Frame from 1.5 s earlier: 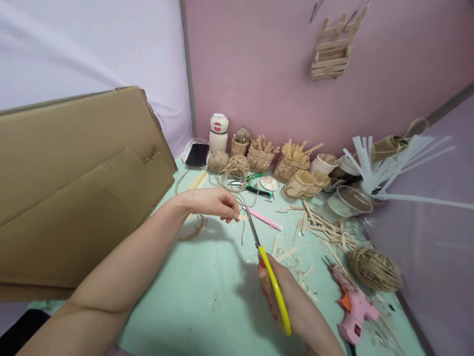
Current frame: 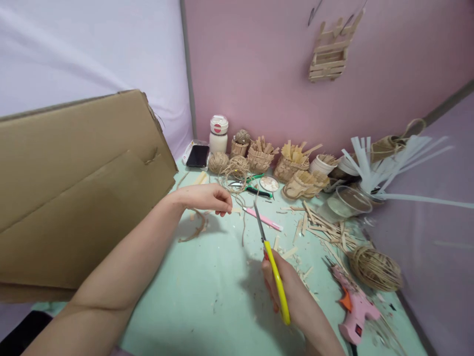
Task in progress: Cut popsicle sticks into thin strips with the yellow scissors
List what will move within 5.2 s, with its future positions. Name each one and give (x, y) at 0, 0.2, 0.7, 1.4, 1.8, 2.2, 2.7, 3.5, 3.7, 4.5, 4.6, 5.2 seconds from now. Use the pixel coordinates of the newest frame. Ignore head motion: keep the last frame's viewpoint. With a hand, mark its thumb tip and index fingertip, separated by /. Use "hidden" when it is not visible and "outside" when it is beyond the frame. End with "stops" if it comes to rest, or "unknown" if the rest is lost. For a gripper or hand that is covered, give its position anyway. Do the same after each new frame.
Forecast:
yellow-handled scissors: (270, 254) (270, 252) (269, 250) (266, 250) (266, 247) (276, 244) (274, 240) (271, 241) (270, 242) (263, 241) (265, 242) (269, 245)
wooden popsicle stick: (218, 211) (216, 204) (199, 186) (198, 182) hidden hidden hidden hidden hidden hidden hidden hidden
bunch of popsicle sticks: hidden hidden hidden hidden hidden hidden hidden (303, 146) (304, 146) (307, 146) (308, 145) (311, 125)
left hand: (231, 212)/(228, 216) (231, 199)/(228, 203) (206, 177)/(205, 178) (200, 171)/(201, 174) (219, 170)/(219, 164) (278, 145)/(278, 141) (299, 137)/(295, 134) (294, 145)/(290, 143) (294, 148)/(290, 145) (297, 150)/(294, 147) (298, 147)/(295, 143) (292, 111)/(293, 113)
right hand: (260, 260)/(261, 273) (260, 256)/(263, 272) (259, 257)/(265, 272) (257, 256)/(262, 269) (259, 255)/(266, 266) (264, 246)/(269, 258) (260, 254)/(275, 257) (258, 258)/(274, 258) (258, 260)/(276, 259) (252, 259)/(268, 256) (253, 259)/(271, 257) (258, 261)/(277, 264)

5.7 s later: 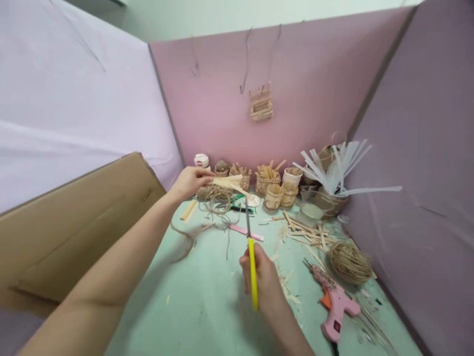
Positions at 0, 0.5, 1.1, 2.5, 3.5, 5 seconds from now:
yellow-handled scissors: (251, 249) (264, 245) (262, 245) (263, 245) (263, 243) (252, 246)
bunch of popsicle sticks: (228, 183) (212, 270) (219, 270) (217, 262) (212, 264) (218, 264)
left hand: (214, 181)/(216, 178) (195, 271)/(198, 266) (222, 268)/(226, 264) unknown
right hand: (239, 254)/(246, 264) (252, 248)/(254, 256) (249, 250)/(252, 257) (252, 249)/(251, 257) (249, 247)/(254, 256) (239, 249)/(246, 258)

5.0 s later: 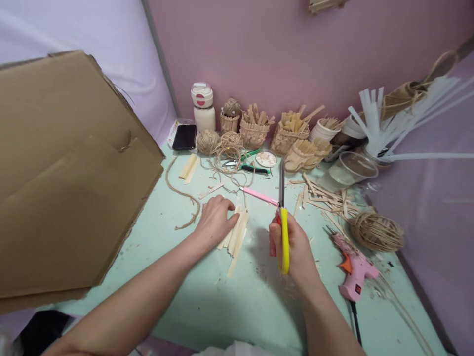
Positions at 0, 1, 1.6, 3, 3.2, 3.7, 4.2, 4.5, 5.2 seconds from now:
wooden popsicle stick: hidden hidden (235, 215) (257, 210) (259, 208) (262, 211) (263, 213) stops
left hand: (234, 212)/(233, 211) (240, 214)/(234, 209) (240, 197)/(239, 203) (274, 186)/(270, 193) (274, 186)/(272, 193) (278, 188)/(272, 196) (280, 189)/(271, 195) (278, 191)/(271, 196) (277, 193)/(272, 196)
right hand: (268, 220)/(271, 228) (265, 224)/(272, 230) (265, 226)/(269, 230) (278, 226)/(266, 225) (276, 225)/(267, 226) (272, 222)/(268, 227) stops

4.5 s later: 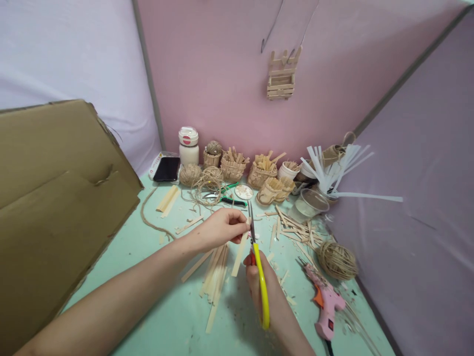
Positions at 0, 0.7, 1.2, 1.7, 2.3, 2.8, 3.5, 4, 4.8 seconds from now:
yellow-handled scissors: (257, 255) (258, 256) (257, 256) (257, 257) (256, 258) (257, 257) (256, 259) (255, 260) (250, 267)
wooden popsicle stick: (241, 250) (243, 251) (235, 249) (231, 246) (221, 233) (224, 231) (225, 228) (223, 224) (218, 219)
left hand: (254, 227)/(248, 232) (253, 229)/(248, 232) (250, 227)/(248, 232) (249, 227)/(246, 233) (242, 224)/(238, 231) (240, 227)/(237, 232) (237, 227)/(235, 231) (232, 226)/(230, 230) (216, 214)/(216, 215)
right hand: (249, 260)/(247, 268) (248, 261)/(246, 270) (250, 258)/(247, 270) (249, 260)/(246, 271) (247, 260)/(245, 275) (247, 261)/(247, 276) (245, 263)/(245, 281) (245, 265)/(246, 284) (241, 271)/(243, 292)

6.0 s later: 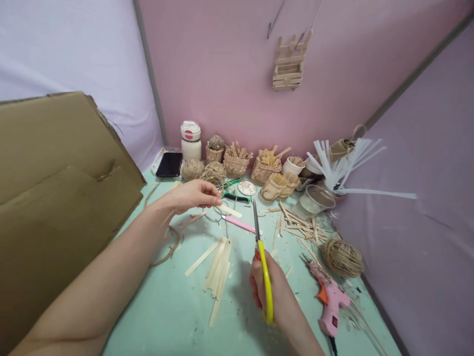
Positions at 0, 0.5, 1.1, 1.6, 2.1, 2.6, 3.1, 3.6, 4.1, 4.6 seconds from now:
yellow-handled scissors: (262, 252) (265, 250) (312, 254) (334, 263) (301, 246) (262, 251) stops
wooden popsicle stick: (225, 209) (233, 198) (261, 230) (261, 248) (250, 265) (244, 240) (245, 244) stops
left hand: (224, 203)/(219, 203) (226, 199)/(223, 194) (248, 232)/(249, 225) (259, 247)/(263, 248) (263, 249)/(261, 252) (253, 224)/(252, 222) (255, 226)/(252, 224) stops
right hand: (251, 254)/(251, 270) (254, 251)/(255, 268) (278, 240)/(289, 250) (291, 245)/(307, 255) (270, 240)/(278, 247) (253, 259)/(250, 268) (254, 262)/(250, 273) (252, 258)/(251, 271) stops

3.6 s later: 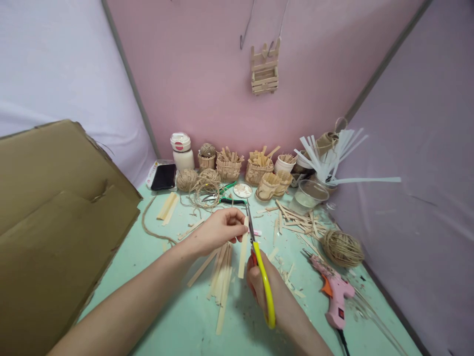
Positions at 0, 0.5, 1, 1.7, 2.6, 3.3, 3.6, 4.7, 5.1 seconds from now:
wooden popsicle stick: (244, 249) (243, 248) (244, 250) (239, 250) (235, 245) (234, 248) (229, 247) (209, 226) (179, 211)
left hand: (252, 230)/(247, 228) (252, 229)/(247, 227) (251, 230)/(247, 228) (247, 230)/(246, 228) (247, 229)/(248, 227) (244, 231)/(247, 228) (242, 231)/(244, 230) (221, 214)/(224, 213) (190, 197)/(192, 197)

